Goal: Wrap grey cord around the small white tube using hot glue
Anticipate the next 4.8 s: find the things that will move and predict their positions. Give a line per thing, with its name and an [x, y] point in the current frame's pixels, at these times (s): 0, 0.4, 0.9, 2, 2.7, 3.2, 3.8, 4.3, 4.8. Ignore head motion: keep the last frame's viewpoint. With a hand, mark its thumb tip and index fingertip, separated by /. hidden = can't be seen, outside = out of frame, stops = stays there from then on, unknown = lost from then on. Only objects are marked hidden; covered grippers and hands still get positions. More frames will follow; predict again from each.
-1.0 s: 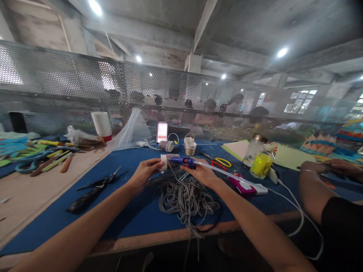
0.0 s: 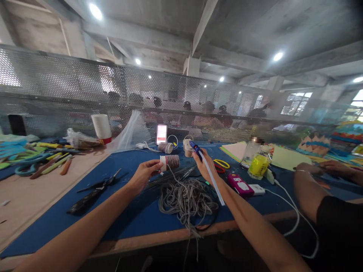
blue hot glue gun: [197, 150] [214, 145] hidden [210, 160] stops
left hand: [163, 164]/[166, 162] [161, 162]/[163, 161] [162, 162]/[163, 161] [163, 163]/[165, 162] [165, 166]/[168, 165] [166, 167]/[169, 166] [166, 168]/[169, 168] stops
right hand: [196, 154]/[196, 150] [214, 151]/[218, 147] unknown

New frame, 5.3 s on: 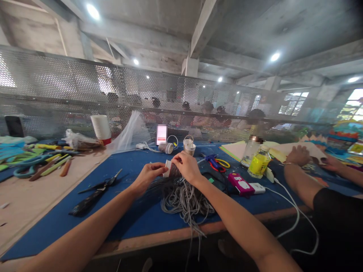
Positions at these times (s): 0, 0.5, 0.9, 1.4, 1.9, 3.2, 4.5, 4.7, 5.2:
left hand: [169, 168]/[171, 171] [169, 169]/[171, 171] [169, 169]/[170, 171] [169, 169]/[170, 172] [169, 170]/[171, 172] [169, 169]/[170, 170] [164, 163]/[165, 166] stops
right hand: [173, 160]/[174, 161] [173, 160]/[174, 161] [173, 160]/[174, 161] [173, 160]/[174, 161] [173, 160]/[174, 161] [174, 157]/[174, 158] [200, 155]/[205, 151] [209, 161]/[214, 156] [211, 161]/[215, 159]

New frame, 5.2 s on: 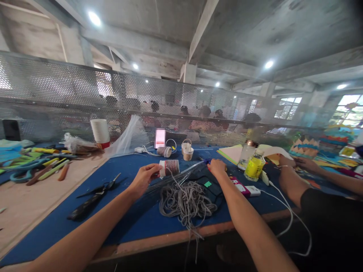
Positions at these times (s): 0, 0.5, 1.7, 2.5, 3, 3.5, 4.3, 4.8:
blue hot glue gun: [208, 162] hidden [182, 166] stops

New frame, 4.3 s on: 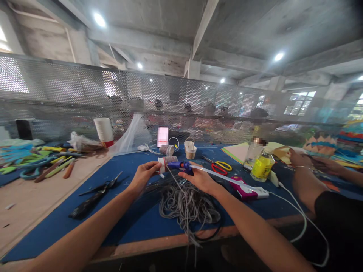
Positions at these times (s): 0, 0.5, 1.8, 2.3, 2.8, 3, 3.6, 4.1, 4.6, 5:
small white tube wrapped with cord: [166, 162] [167, 163] [168, 164] [166, 162] [168, 163] [168, 163] [167, 162] [169, 164] [170, 168] [172, 169]
blue hot glue gun: [183, 166] [184, 165] [196, 153] [215, 148] [215, 158] [213, 159] stops
left hand: [162, 164]/[164, 165] [163, 166]/[166, 165] [161, 164]/[163, 164] [160, 163]/[161, 165] [161, 164]/[162, 166] [162, 164]/[163, 166] [162, 165]/[163, 166] [164, 166]/[167, 167] [166, 169]/[168, 172] [168, 170]/[169, 174]
right hand: [180, 174]/[181, 168] [181, 173]/[183, 167] [194, 158]/[197, 156] [214, 155]/[217, 152] [217, 164]/[217, 160] [216, 165]/[217, 161] [186, 163]/[186, 166] [173, 167]/[173, 168] [171, 161]/[172, 161] [172, 160]/[173, 161]

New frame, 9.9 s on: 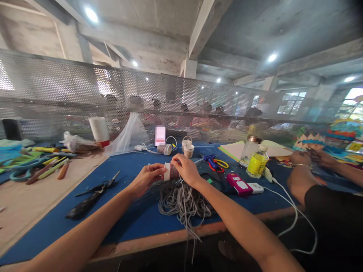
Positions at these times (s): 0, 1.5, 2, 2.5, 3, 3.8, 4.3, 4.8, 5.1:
small white tube wrapped with cord: [171, 172] [171, 173] [171, 172] [171, 171] [169, 169] [167, 159] stops
blue hot glue gun: [210, 159] [210, 159] [210, 159] [210, 159] [210, 159] [210, 159] [211, 156] [204, 141] [188, 151]
left hand: [167, 170]/[169, 170] [167, 171]/[169, 170] [167, 170]/[169, 170] [166, 169]/[167, 169] [164, 167]/[167, 167] [160, 163]/[161, 161] stops
right hand: [173, 161]/[172, 162] [173, 163]/[173, 163] [172, 162]/[172, 162] [173, 159]/[172, 162] [174, 159]/[173, 162] [210, 164]/[215, 159] [213, 157]/[215, 155] [197, 145]/[196, 146] [182, 156]/[180, 156]

